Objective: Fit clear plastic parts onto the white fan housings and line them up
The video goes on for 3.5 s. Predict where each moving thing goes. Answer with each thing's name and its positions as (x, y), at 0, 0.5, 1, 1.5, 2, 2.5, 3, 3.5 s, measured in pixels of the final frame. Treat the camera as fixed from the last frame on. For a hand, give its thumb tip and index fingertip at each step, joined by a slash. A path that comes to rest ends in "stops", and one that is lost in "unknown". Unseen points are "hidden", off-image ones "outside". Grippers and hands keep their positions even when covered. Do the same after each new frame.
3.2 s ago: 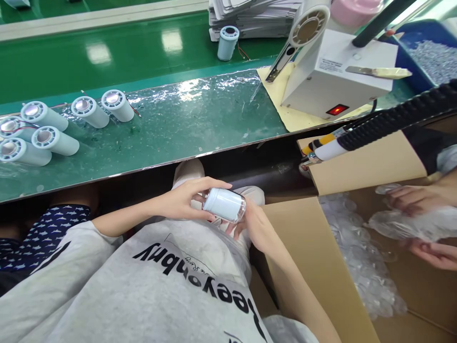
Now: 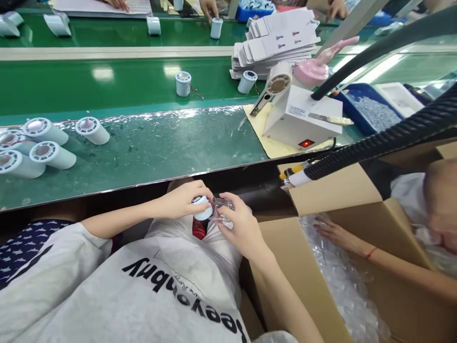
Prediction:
white cylindrical fan housing: (202, 207) (209, 211) (213, 211) (213, 218) stops
clear plastic sleeve: (224, 212) (224, 214) (220, 215) (220, 220) (222, 220) (222, 223) (223, 222) (219, 220)
left hand: (212, 208)/(213, 206) (209, 231)/(219, 203) (210, 227)/(223, 198) (206, 238)/(228, 205) (205, 238)/(227, 206) (205, 236)/(228, 207) (207, 236)/(228, 211) (210, 238)/(226, 202)
right hand: (218, 219)/(213, 218) (229, 208)/(227, 222) (219, 228)/(218, 213) (220, 234)/(223, 211) (227, 227)/(224, 211) (233, 214)/(222, 215) (234, 207)/(211, 225) (219, 235)/(219, 217)

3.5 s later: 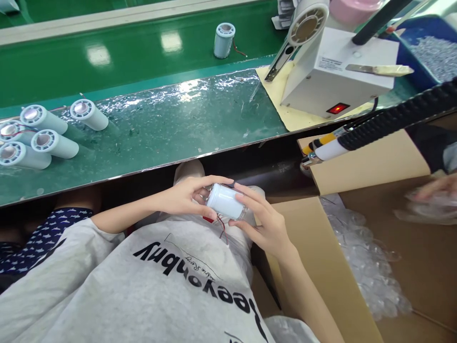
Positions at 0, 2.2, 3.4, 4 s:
white cylindrical fan housing: (225, 201) (177, 45) stops
white cylindrical fan housing: (89, 114) (132, 126) (223, 196) (226, 201)
clear plastic sleeve: (229, 203) (177, 50) stops
clear plastic sleeve: hidden (307, 204) (236, 199) (235, 203)
left hand: (220, 221)/(236, 183) (139, 111)/(144, 126) (220, 212)/(234, 182) (221, 222)/(240, 184)
right hand: (229, 219)/(229, 199) (294, 197)/(277, 184) (237, 201)/(236, 202) (235, 219)/(236, 195)

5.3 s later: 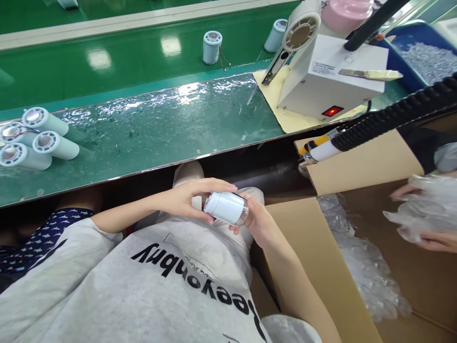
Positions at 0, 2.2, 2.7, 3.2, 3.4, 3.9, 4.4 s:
white cylindrical fan housing: (226, 207) (163, 43) (177, 50) stops
white cylindrical fan housing: (56, 146) hidden (60, 154) (137, 155) (193, 189) (213, 185) (223, 195)
clear plastic sleeve: (233, 210) (164, 48) (178, 55) stops
clear plastic sleeve: hidden hidden hidden (250, 198) (226, 185) (233, 194) (241, 196)
left hand: (215, 226)/(240, 193) (194, 21)/(186, 25) (74, 119)/(56, 122) (135, 141)/(145, 147) (202, 171)/(204, 179) (223, 193)/(222, 180) (219, 212)/(235, 184)
right hand: (246, 195)/(232, 205) (316, 168)/(320, 158) unknown

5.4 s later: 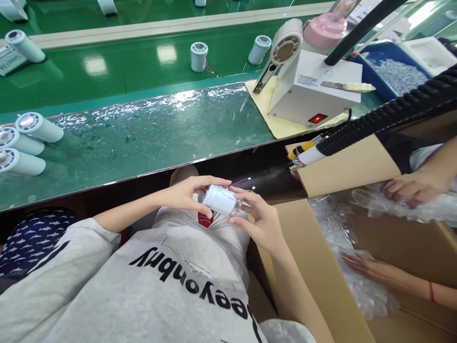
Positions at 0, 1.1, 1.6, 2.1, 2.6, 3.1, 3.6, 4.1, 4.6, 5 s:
white cylindrical fan housing: (220, 199) (219, 206) (221, 206) (260, 182) (269, 173) (268, 175) (257, 197) (253, 203) (253, 212) (251, 216)
clear plastic sleeve: (230, 203) (227, 210) (228, 209) (263, 188) (271, 177) (271, 180) (271, 207) (269, 212) (263, 217) (258, 219)
left hand: (214, 221)/(233, 185) (211, 228)/(233, 195) (211, 226)/(234, 188) (255, 192)/(273, 163) (273, 184)/(286, 163) (264, 188)/(280, 165) (247, 215)/(265, 195) (241, 217)/(247, 217) (236, 232)/(273, 199) (239, 232)/(275, 202)
right hand: (226, 218)/(232, 198) (237, 200)/(228, 201) (241, 194)/(225, 204) (270, 178)/(253, 183) (275, 170)/(261, 174) (281, 167)/(262, 177) (289, 190)/(264, 200) (293, 194)/(262, 205) (278, 198)/(251, 207) (266, 200)/(245, 232)

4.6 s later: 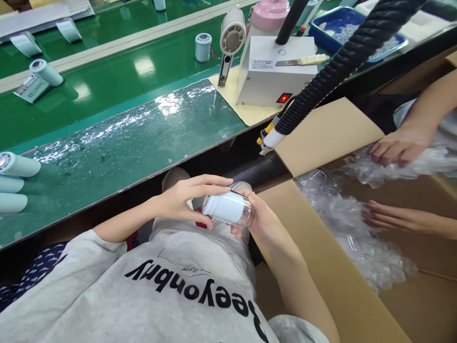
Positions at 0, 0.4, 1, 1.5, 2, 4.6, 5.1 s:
white cylindrical fan housing: (225, 207) (225, 211) (224, 212) (223, 214) (220, 219) (154, 75) (154, 75)
white cylindrical fan housing: hidden hidden hidden hidden hidden (144, 162) (188, 206)
clear plastic sleeve: (235, 210) (232, 213) (228, 214) (227, 216) (224, 221) (155, 79) (155, 79)
left hand: (214, 230)/(234, 191) (216, 229)/(240, 193) (213, 236)/(237, 189) (210, 234)/(232, 190) (204, 244)/(230, 189) (138, 149)/(146, 155) (199, 206)/(201, 202)
right hand: (243, 188)/(229, 201) (236, 192)/(226, 227) (225, 230)/(229, 202) (228, 227)/(223, 205) (227, 228)/(230, 211) (208, 208)/(193, 192) (208, 209)/(205, 208)

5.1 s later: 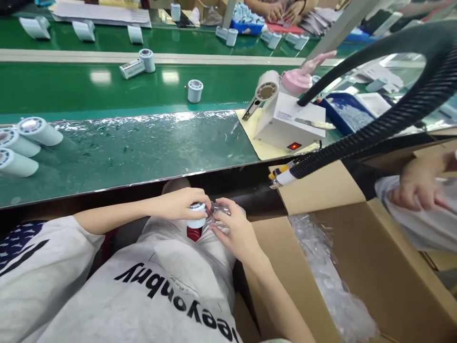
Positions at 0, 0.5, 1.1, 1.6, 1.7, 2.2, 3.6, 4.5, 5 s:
white cylindrical fan housing: (197, 214) (212, 218) (216, 217) (240, 199) (249, 196) (260, 193) (226, 203) (230, 223) (227, 225)
clear plastic sleeve: (219, 215) (227, 219) (222, 220) (244, 205) (252, 203) (262, 198) (247, 222) (237, 227) (233, 229)
left hand: (208, 217)/(209, 214) (210, 234)/(224, 209) (211, 236)/(227, 203) (242, 204)/(242, 189) (256, 197)/(253, 188) (272, 191)/(261, 185) (238, 216)/(230, 198) (223, 241)/(244, 211) (217, 244)/(244, 214)
right hand: (212, 222)/(209, 221) (233, 211)/(232, 229) (220, 235)/(223, 218) (242, 212)/(249, 202) (249, 207)/(255, 200) (256, 205)/(259, 195) (248, 228)/(250, 211) (232, 239)/(240, 223) (235, 242)/(238, 219)

